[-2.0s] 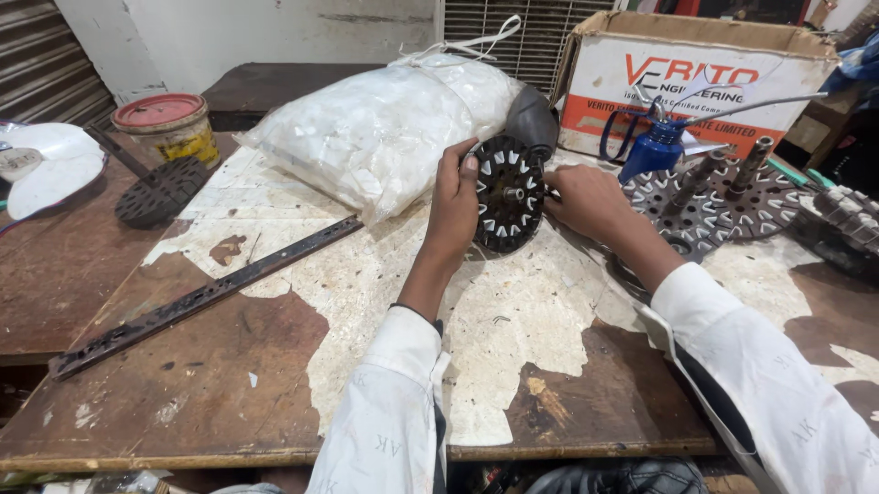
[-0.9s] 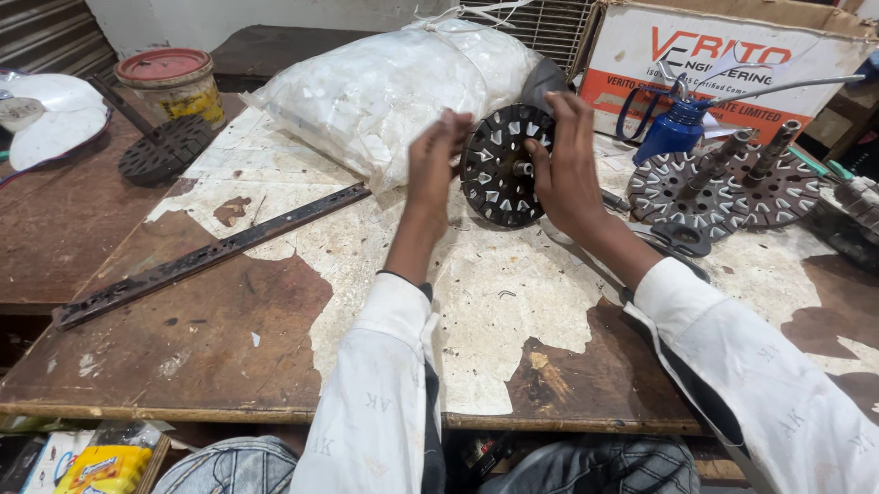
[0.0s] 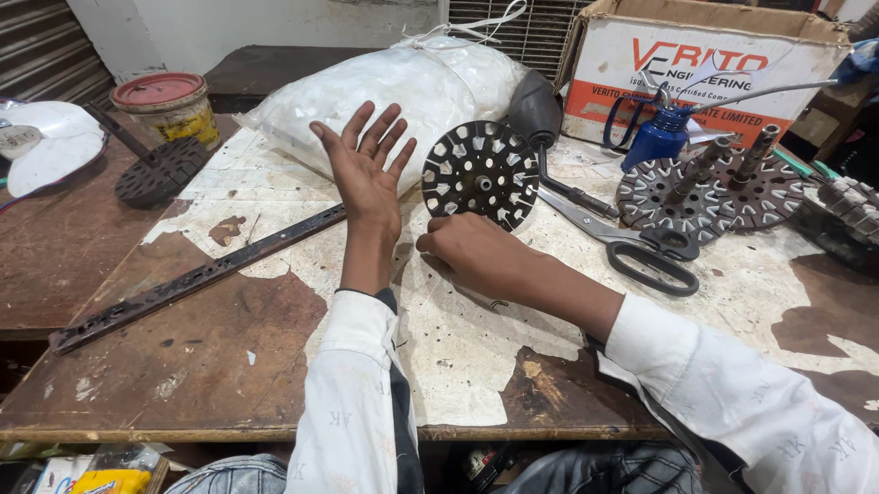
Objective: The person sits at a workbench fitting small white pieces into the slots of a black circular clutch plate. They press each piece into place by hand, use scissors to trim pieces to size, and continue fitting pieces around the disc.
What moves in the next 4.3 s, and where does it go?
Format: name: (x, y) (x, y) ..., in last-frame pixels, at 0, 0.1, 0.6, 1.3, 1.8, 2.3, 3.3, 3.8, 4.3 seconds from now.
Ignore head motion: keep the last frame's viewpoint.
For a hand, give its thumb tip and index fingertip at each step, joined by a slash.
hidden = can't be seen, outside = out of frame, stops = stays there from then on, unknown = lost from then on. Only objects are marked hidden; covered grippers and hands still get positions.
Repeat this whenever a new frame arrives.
small white insert piece: hidden hidden hidden hidden hidden hidden (454, 149) (468, 155) (479, 144)
left hand: (315, 129)/(372, 106) (319, 128)/(376, 107) (367, 175)/(367, 176) (385, 187)/(373, 171) (374, 175)/(368, 176) (376, 164)/(368, 177) (462, 146)/(459, 143) (461, 139)/(467, 146) (475, 155)/(474, 144)
right hand: (431, 259)/(433, 255) (429, 260)/(430, 256) (433, 212)/(423, 177) (527, 142)/(542, 137) (539, 156)/(528, 144) (549, 138)/(546, 165) (512, 147)/(516, 126) (483, 160)/(480, 148) (480, 167)/(474, 123)

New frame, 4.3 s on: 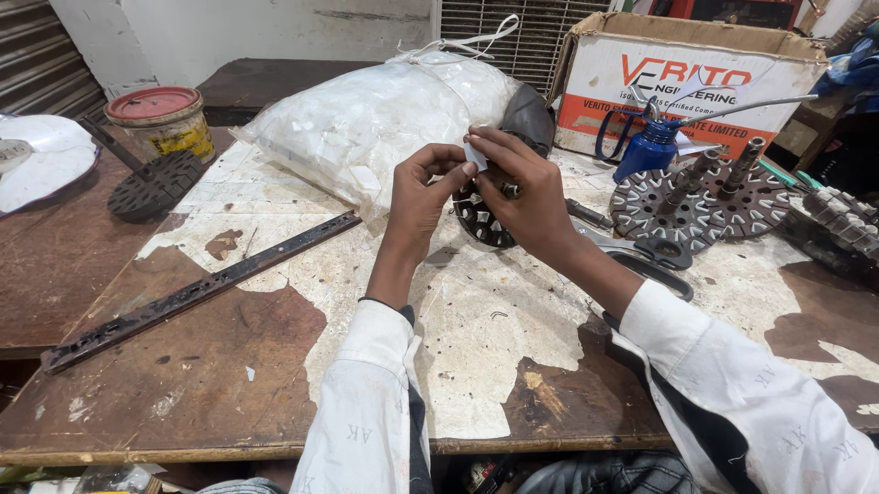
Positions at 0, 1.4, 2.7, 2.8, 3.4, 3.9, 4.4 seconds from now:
left hand: (471, 167)/(470, 156) (474, 170)/(473, 167) (471, 163)/(475, 140) stops
right hand: (476, 179)/(471, 136) (485, 172)/(487, 173) (503, 152)/(500, 135) (503, 151)/(500, 134) (491, 142)/(493, 133) (492, 143)/(498, 139) (488, 141)/(487, 135)

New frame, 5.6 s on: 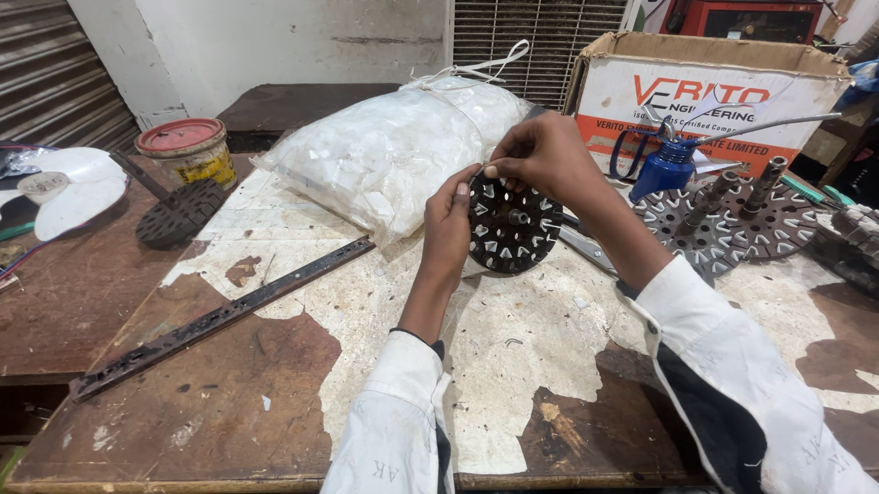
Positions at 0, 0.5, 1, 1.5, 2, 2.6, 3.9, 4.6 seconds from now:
right hand: (490, 169)/(496, 165) (485, 171)/(489, 163) (489, 168)/(495, 162) (498, 181)/(496, 156) (505, 167)/(504, 159) (498, 168)/(501, 156) (505, 166)/(502, 161) (505, 159)/(502, 157)

